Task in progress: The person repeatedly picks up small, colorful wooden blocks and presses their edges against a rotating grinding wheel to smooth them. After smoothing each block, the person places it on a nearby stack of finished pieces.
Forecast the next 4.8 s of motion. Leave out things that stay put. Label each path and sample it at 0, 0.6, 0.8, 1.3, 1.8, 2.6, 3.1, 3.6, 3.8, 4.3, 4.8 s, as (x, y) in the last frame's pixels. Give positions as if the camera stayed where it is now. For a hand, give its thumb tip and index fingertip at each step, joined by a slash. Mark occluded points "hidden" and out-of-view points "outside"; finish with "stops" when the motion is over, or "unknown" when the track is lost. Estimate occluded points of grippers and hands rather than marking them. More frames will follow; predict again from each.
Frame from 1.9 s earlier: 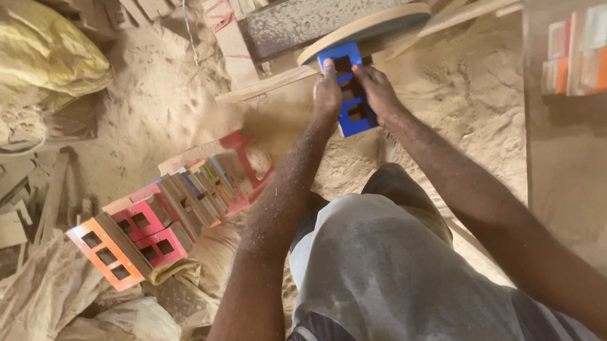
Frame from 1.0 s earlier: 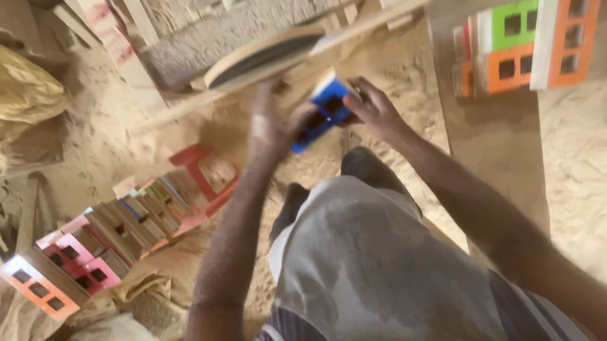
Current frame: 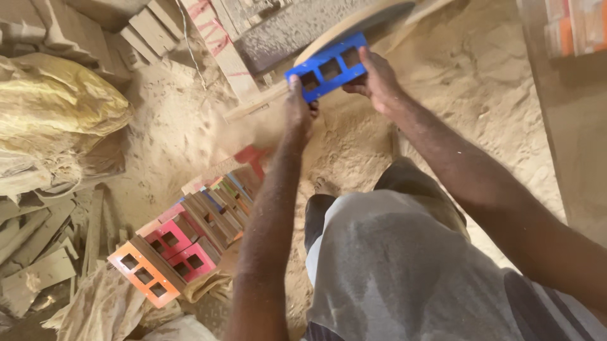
blue wooden block with three square holes: (328, 69) (378, 42) (426, 25) (358, 67) (327, 69) (411, 88) (343, 88) (365, 77) (375, 72) (419, 114) (358, 70)
left hand: (291, 72)/(313, 84) (341, 44)/(356, 67) (380, 40)/(386, 53) (313, 78)/(330, 84) (288, 73)/(312, 86) (392, 71)/(389, 72) (315, 62)/(332, 68) (338, 49)/(354, 67) (348, 42)/(360, 60) (403, 97)/(409, 85) (327, 94)/(319, 87)
right hand: (361, 42)/(347, 53) (417, 14)/(395, 24) (471, 4)/(445, 7) (400, 46)/(378, 49) (359, 44)/(347, 55) (416, 73)/(401, 73) (344, 62)/(336, 71) (370, 50)/(359, 62) (378, 45)/(367, 57) (423, 105)/(406, 121) (391, 52)/(389, 52)

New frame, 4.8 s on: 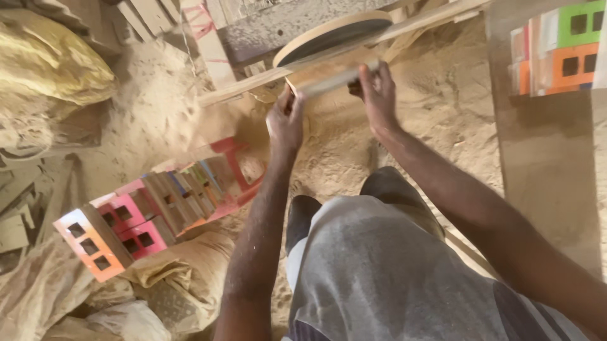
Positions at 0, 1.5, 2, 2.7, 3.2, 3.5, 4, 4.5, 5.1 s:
blue wooden block with three square holes: (332, 76) (481, 105) (595, 39) (592, 47) stops
orange wooden block with three square holes: (89, 245) (89, 245) (89, 245) (89, 245) (89, 245) (88, 236) (289, 152) (352, 95) (314, 97)
left hand: (301, 95)/(296, 87) (346, 171)/(340, 157) (288, 210)/(279, 199) (295, 197)/(286, 188) (127, 224)/(82, 229) (112, 232)/(69, 237) (307, 171)/(257, 147) (331, 71)/(335, 72) (290, 66)/(302, 78)
right hand: (365, 64)/(365, 65) (523, 103)/(476, 87) (559, 52)/outside (485, 98)/(511, 77) (353, 188)/(361, 179) (364, 185)/(372, 176) (301, 163)/(295, 138) (360, 74)/(349, 77) (318, 73)/(314, 79)

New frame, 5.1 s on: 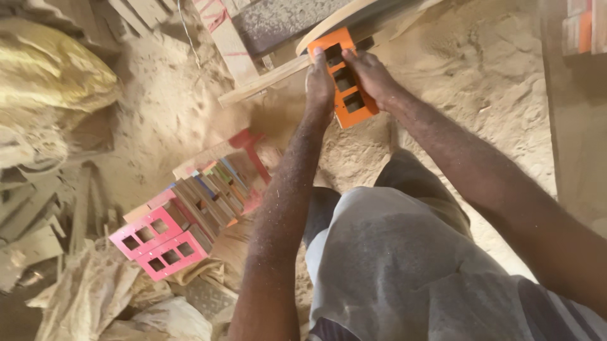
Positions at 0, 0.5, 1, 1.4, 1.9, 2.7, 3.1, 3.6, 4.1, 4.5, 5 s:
orange wooden block with three square holes: (343, 78) (374, 66) (442, 70) (350, 53) (326, 58) (429, 20) (392, 51) (313, 64) (388, 27) (420, 83) (342, 80)
left hand: (316, 46)/(326, 58) (348, 36)/(354, 58) (423, 71)/(404, 51) (306, 74)/(319, 73) (286, 62)/(307, 74) (379, 40)/(386, 50) (343, 65)/(353, 68) (273, 72)/(294, 80) (349, 33)/(361, 53) (403, 66)/(391, 62) (313, 52)/(333, 55)
right hand: (348, 51)/(341, 57) (379, 38)/(367, 47) (451, 61)/(442, 38) (389, 36)/(368, 40) (364, 37)/(352, 40) (477, 5)/(449, 6) (435, 36)/(411, 29) (347, 42)/(335, 45) (435, 3)/(408, 14) (424, 75)/(410, 67) (346, 56)/(338, 59)

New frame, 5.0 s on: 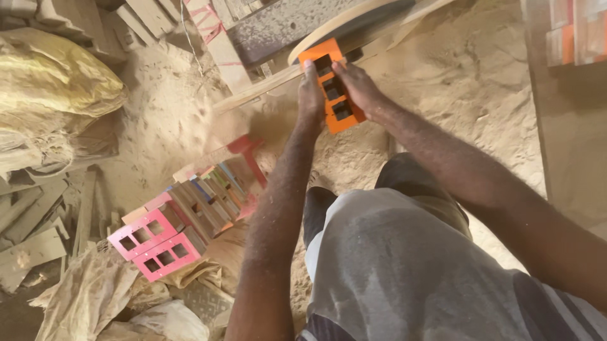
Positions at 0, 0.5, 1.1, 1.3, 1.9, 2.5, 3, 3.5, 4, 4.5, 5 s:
orange wooden block with three square holes: (333, 86) (357, 75) (404, 71) (354, 64) (313, 69) (368, 43) (441, 80) (332, 53) (338, 44) outside (492, 131)
left hand: (305, 60)/(325, 63) (335, 46)/(347, 64) (375, 86)/(342, 66) (315, 81)/(322, 76) (277, 72)/(297, 83) (331, 44)/(344, 65) (396, 103)/(399, 78) (293, 76)/(296, 74) (301, 63)/(305, 67) (413, 4)/(413, 16) (425, 151)/(410, 112)
right hand: (336, 63)/(330, 67) (362, 48)/(350, 58) (441, 51)/(424, 49) (393, 47)/(376, 48) (349, 47)/(338, 52) (411, 19)/(388, 29) (480, 51)/(455, 56) (364, 37)/(363, 32) (378, 23)/(384, 5) outside (496, 130)/(463, 93)

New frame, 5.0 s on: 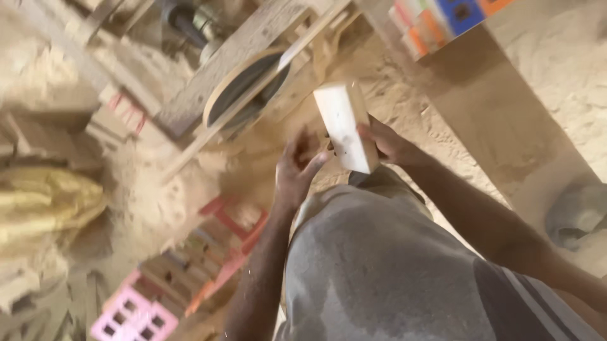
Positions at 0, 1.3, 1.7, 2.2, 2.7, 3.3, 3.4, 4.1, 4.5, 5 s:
orange wooden block with three square holes: (346, 126) outside hidden hidden hidden outside stops
red wooden block with three square holes: (150, 329) (150, 329) (150, 329) (150, 329) (171, 312) (296, 134) (295, 126) (262, 127) (279, 112) (302, 115)
left hand: (325, 157)/(306, 131) (302, 226)/(283, 214) (226, 246)/(211, 243) (173, 303)/(143, 310) (179, 311)/(149, 306) (276, 124)/(284, 122) (269, 116)/(279, 114) (233, 113)/(258, 115) (251, 98)/(266, 109) (281, 109)/(283, 101)
right hand: (359, 123)/(339, 104) outside (355, 155)/(357, 153) (380, 178)/(384, 170) (346, 186)/(347, 172) (300, 121)/(291, 113) (293, 110)/(287, 109) (255, 105)/(257, 113) (272, 90)/(269, 98) (303, 98)/(296, 92)

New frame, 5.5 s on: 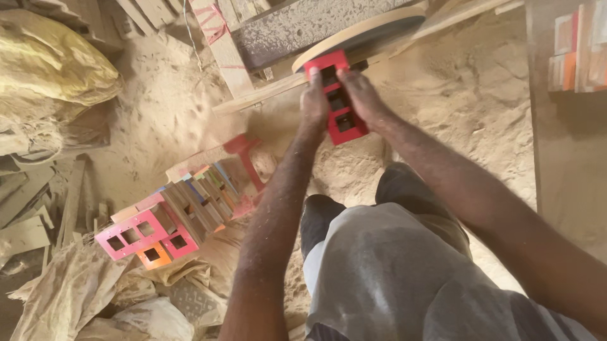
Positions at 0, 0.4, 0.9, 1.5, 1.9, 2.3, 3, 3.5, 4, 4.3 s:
red wooden block with three square holes: (337, 98) (410, 90) (342, 69) (328, 73) (366, 59) (438, 52) (296, 84) (366, 57) (411, 107) (347, 94)
left hand: (313, 69)/(332, 82) (411, 58)/(399, 60) (302, 86)/(314, 88) (291, 73)/(310, 86) (327, 58)/(340, 78) (387, 69)/(390, 66) (258, 85)/(274, 94) (327, 57)/(340, 79) (396, 88)/(388, 85) (321, 68)/(342, 67)
right hand: (342, 70)/(333, 75) (424, 59)/(417, 56) (384, 57)/(367, 60) (368, 54)/(353, 56) (410, 39)/(385, 46) (491, 43)/(464, 32) (334, 63)/(321, 64) (408, 38)/(384, 43) (416, 96)/(405, 94) (355, 73)/(344, 81)

